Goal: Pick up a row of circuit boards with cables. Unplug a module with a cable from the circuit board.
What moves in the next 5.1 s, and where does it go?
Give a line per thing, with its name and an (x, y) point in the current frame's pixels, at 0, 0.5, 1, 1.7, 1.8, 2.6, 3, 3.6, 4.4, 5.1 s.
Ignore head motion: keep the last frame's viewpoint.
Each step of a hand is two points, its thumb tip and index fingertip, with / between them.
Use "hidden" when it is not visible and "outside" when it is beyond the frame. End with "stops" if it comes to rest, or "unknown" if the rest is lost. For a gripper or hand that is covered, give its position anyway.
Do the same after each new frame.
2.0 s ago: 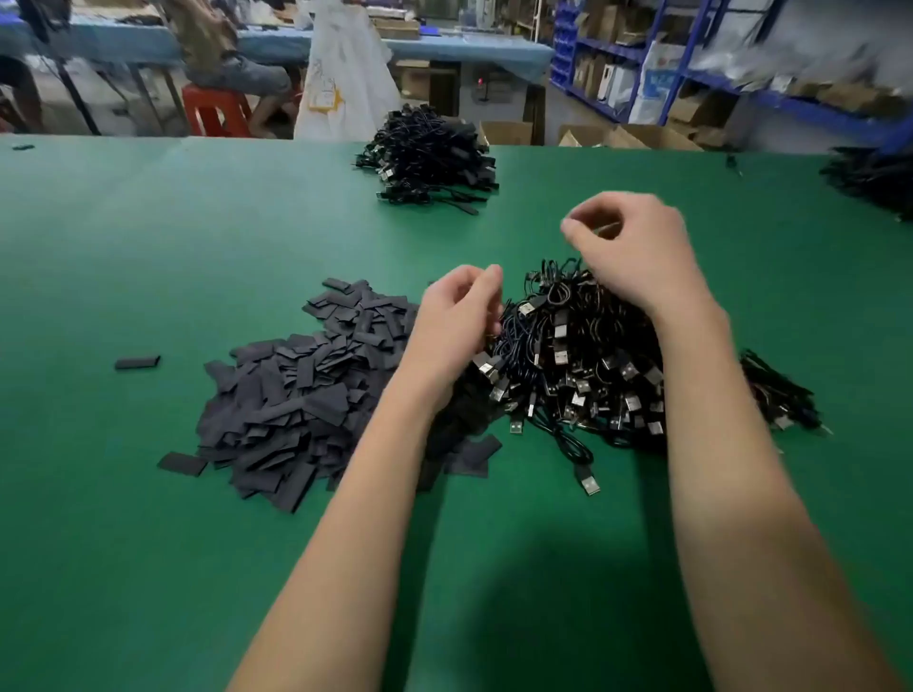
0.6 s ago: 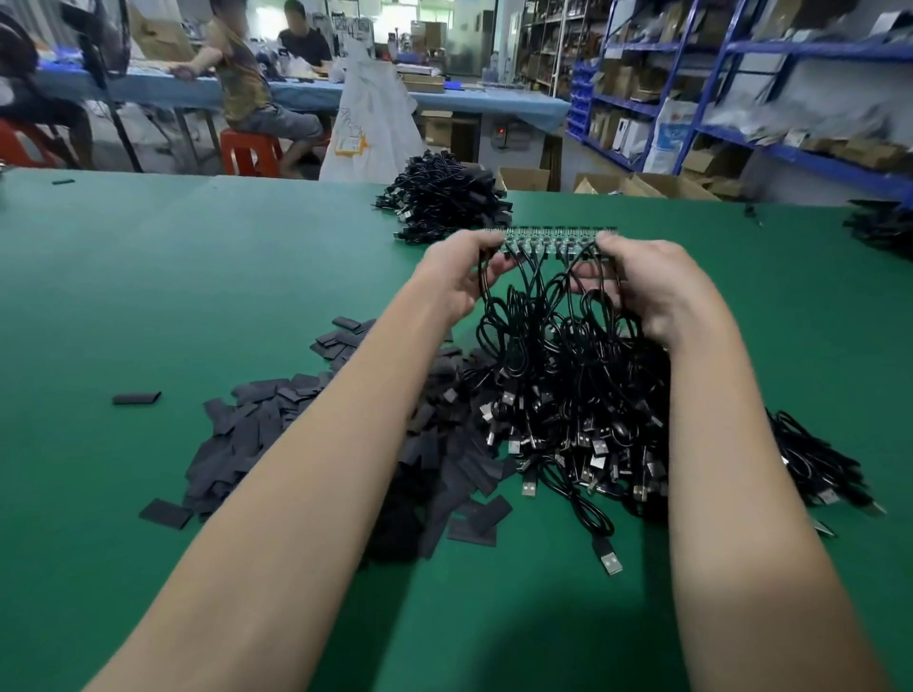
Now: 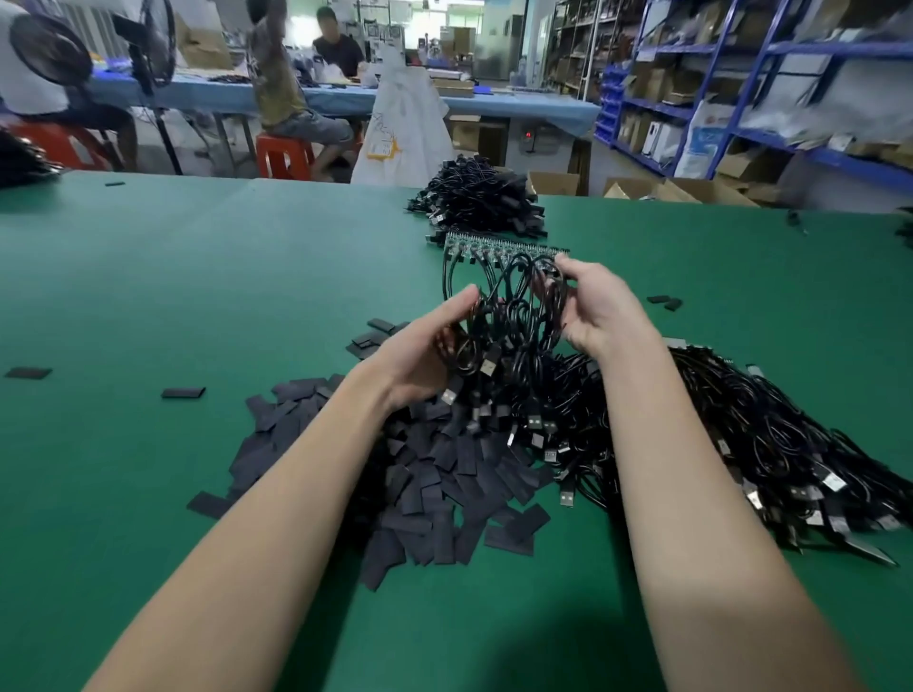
row of green circuit boards with black USB cables: (502, 314) (439, 331) (375, 368) (370, 389) (369, 389) (359, 406) (286, 390) stops
black rectangular casing: hidden hidden hidden hidden hidden hidden hidden hidden (469, 368) (492, 301)
left hand: (489, 299)/(509, 323) (453, 295)/(463, 321) (377, 325)/(379, 364) (437, 286)/(418, 319) (427, 282)/(411, 316) (413, 275)/(399, 327) (408, 278)/(410, 299) (421, 327)/(417, 324) (442, 336)/(433, 330) (453, 332)/(456, 331)
right hand: (553, 262)/(544, 265) (500, 281)/(488, 280) (440, 326)/(440, 324) (426, 317)/(420, 323) (434, 318)/(429, 322) (418, 322)/(418, 320) (441, 291)/(442, 291) (467, 358)/(462, 354) (469, 374)/(466, 368) (489, 304)/(492, 300)

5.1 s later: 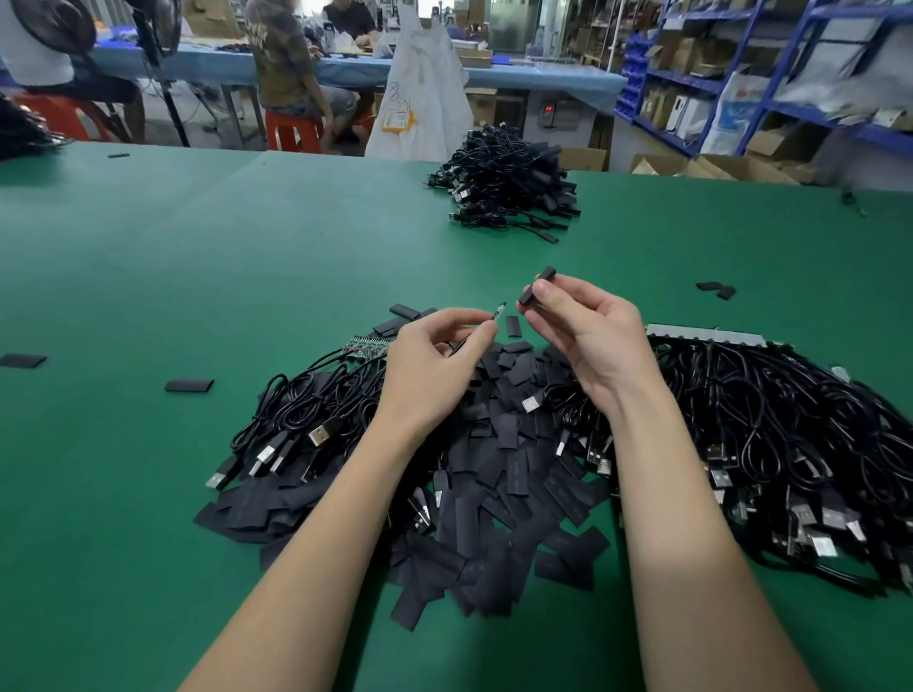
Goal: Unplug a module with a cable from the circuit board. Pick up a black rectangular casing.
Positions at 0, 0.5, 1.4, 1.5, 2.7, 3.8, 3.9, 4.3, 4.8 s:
small circuit module with black USB cable: (454, 364) (461, 362) (458, 366) (459, 366) (448, 386) (449, 387) (449, 385) (458, 385) (449, 268)
black rectangular casing: (538, 287) (532, 290) (534, 295) (538, 295) (515, 300) (497, 301) (498, 301) (509, 298) hidden
left hand: (494, 322)/(498, 321) (499, 327)/(505, 318) (492, 330)/(500, 322) (493, 329)/(504, 321) (486, 333)/(482, 327) (485, 330)/(479, 322) (485, 327)/(479, 318) (482, 329)/(482, 326) (500, 177)/(520, 176)
right hand: (535, 290)/(537, 285) (529, 297)/(530, 288) (538, 299)/(530, 289) (543, 297)/(535, 287) (513, 302)/(514, 298) (495, 305)/(500, 279) (497, 302)/(502, 279) (509, 296)/(515, 272) (565, 280)/(549, 280)

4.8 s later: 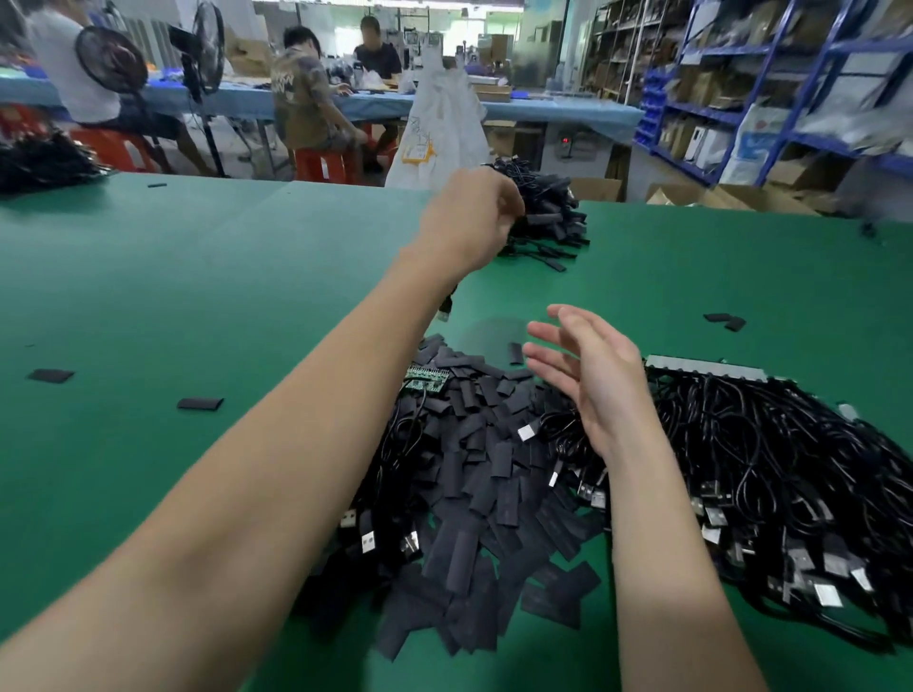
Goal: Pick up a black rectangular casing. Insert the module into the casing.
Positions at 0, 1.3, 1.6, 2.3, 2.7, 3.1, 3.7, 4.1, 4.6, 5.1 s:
row of green circuit boards with black USB cables: (399, 442) (399, 442) (301, 431) (376, 462) (360, 453) (358, 445) (364, 460) (359, 465) (358, 466) (346, 477)
left hand: (502, 211)/(521, 210) (464, 370)/(460, 370) (462, 363)/(466, 364) (420, 389)/(416, 387) (396, 368)/(399, 376) (402, 361)/(396, 364) (432, 308)/(411, 350) (417, 276)/(418, 346) (403, 279)/(418, 336) (440, 345)/(435, 356)
right hand: (562, 311)/(547, 310) (483, 378)/(490, 386) (481, 389)/(481, 384) (446, 390)/(445, 379) (455, 389)/(449, 376) (422, 377)/(425, 362) (422, 348)/(438, 344) (417, 356)/(423, 350) (422, 346)/(428, 338) (471, 311)/(484, 307)

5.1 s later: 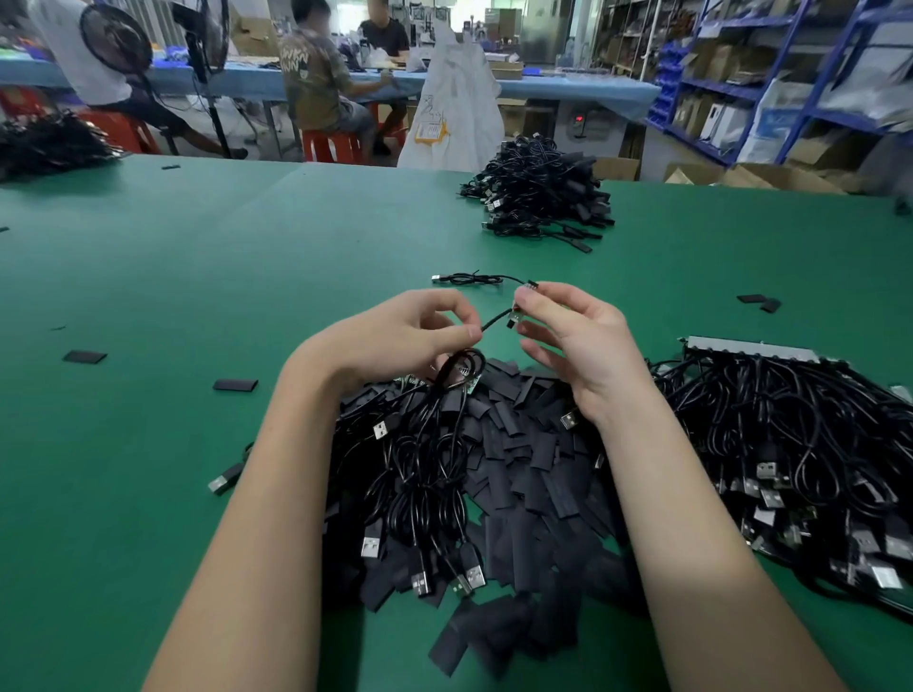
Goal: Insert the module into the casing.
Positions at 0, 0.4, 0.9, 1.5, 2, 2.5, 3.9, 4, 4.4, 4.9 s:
small circuit module with black USB cable: (454, 368) (447, 402) (422, 402) (425, 404) (439, 412) (442, 410) (441, 409) (441, 409) (448, 403) (448, 402)
black rectangular casing: hidden hidden hidden (499, 458) (521, 332) (528, 322) (539, 320) (540, 320) (568, 298) (564, 298)
left hand: (483, 327)/(477, 339) (501, 350)/(492, 334) (461, 327)/(469, 319) (476, 342)/(476, 323) (507, 347)/(504, 323) (507, 344)/(508, 324) (502, 340)/(503, 325) (503, 340)/(505, 325) (518, 338)/(514, 321) (529, 343)/(520, 328)
right hand: (513, 293)/(525, 289) (497, 317)/(508, 316) (505, 448)/(475, 431) (498, 467)/(500, 453) (527, 354)/(534, 349) (515, 345)/(524, 323) (520, 335)/(528, 325) (522, 333)/(529, 324) (566, 296)/(565, 292) (569, 299)/(561, 285)

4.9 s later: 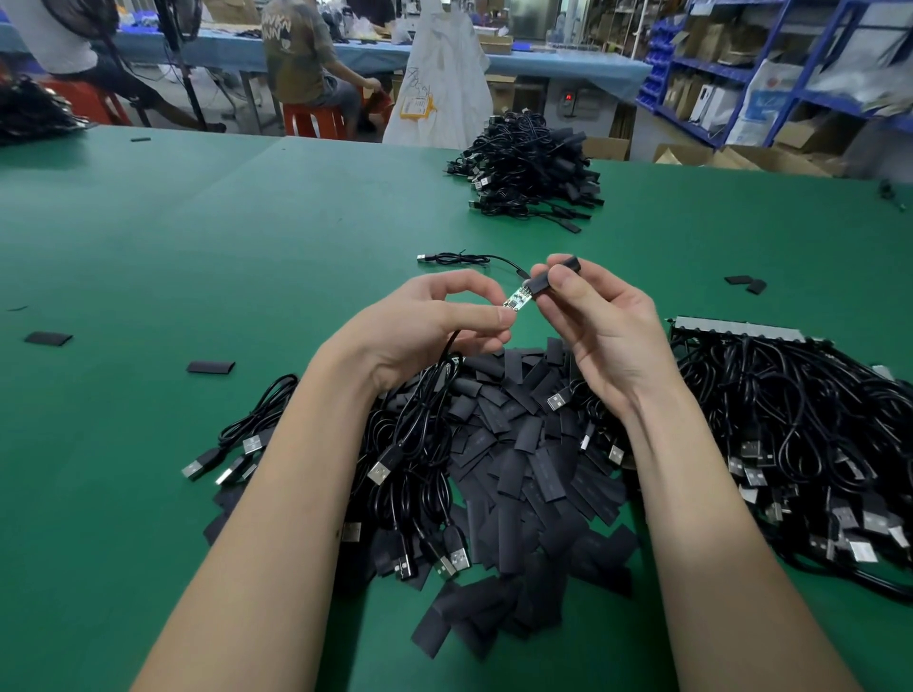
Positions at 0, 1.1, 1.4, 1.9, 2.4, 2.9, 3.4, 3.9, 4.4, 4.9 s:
small circuit module with black USB cable: (432, 382) (434, 378) (435, 377) (434, 374) (435, 375) (451, 371) (462, 367) (465, 367) (472, 365) (469, 356)
left hand: (516, 322)/(507, 307) (514, 330)/(508, 315) (513, 327)/(508, 313) (511, 323)/(504, 311) (511, 323)/(502, 313) (507, 320)/(498, 305) (514, 306)/(508, 295) (517, 306)/(511, 299) (523, 301)/(509, 299) (518, 299)/(508, 294)
right hand: (557, 276)/(549, 261) (561, 287)/(550, 274) (559, 291)/(553, 272) (566, 290)/(560, 273) (560, 296)/(554, 274) (542, 291)/(537, 281) (551, 279)/(544, 267) (549, 282)/(541, 275) (544, 277)/(540, 271) (543, 276)/(536, 271)

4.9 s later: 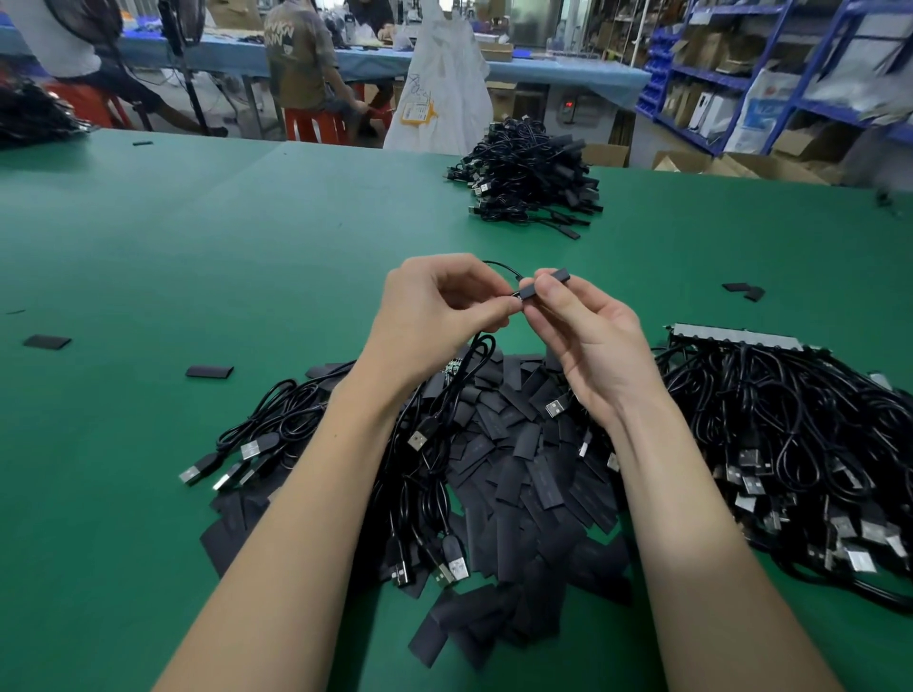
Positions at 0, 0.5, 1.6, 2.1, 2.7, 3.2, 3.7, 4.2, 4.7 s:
right hand: (542, 283)/(536, 278) (531, 292)/(525, 280) (542, 273)/(533, 277) (541, 288)/(544, 289) (547, 289)/(546, 266) (549, 293)/(542, 276) (535, 290)/(538, 276) (523, 286)/(539, 247) (529, 271)/(551, 228)

